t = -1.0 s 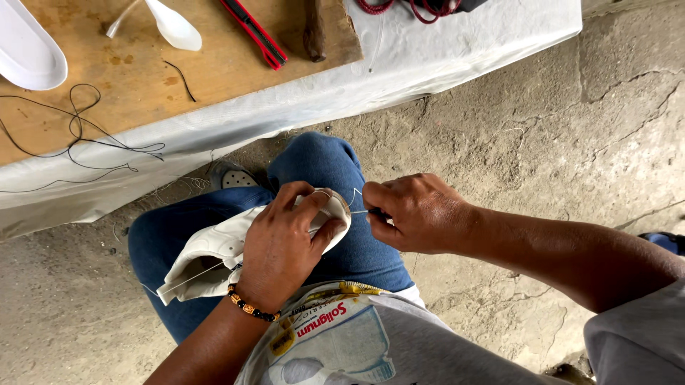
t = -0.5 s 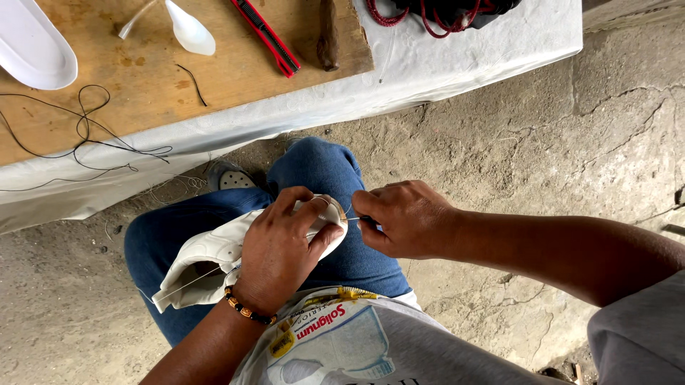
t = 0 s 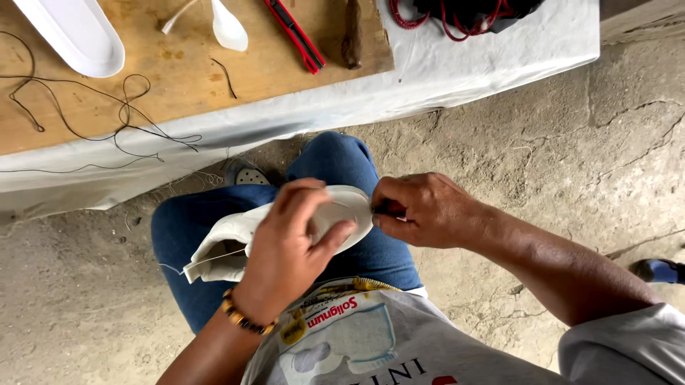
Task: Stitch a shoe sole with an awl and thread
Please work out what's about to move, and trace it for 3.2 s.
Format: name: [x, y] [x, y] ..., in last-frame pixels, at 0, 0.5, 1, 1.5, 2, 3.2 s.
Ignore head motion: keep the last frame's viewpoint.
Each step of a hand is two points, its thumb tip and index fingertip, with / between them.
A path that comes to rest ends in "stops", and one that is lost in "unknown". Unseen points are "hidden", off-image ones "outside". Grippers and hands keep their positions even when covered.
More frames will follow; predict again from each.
white sneaker: [273, 230] [292, 236] [287, 246] [287, 254] [300, 248] [300, 219]
awl with red handle: [390, 210] [413, 219] [413, 219] [413, 219] [413, 219] [400, 211]
white thread: [214, 258] [243, 264] [178, 312] [249, 260] [282, 258] [191, 265]
left hand: [355, 227]/[335, 196] [232, 267]/[199, 278] [295, 258]/[293, 274] [196, 290]/[197, 284] [267, 280]/[278, 268] [310, 250]/[324, 220]
right hand: [379, 215]/[387, 207] [312, 263]/[309, 250] [282, 295]/[276, 233] [309, 280]/[301, 248] [314, 284]/[306, 250] [386, 210]/[390, 206]

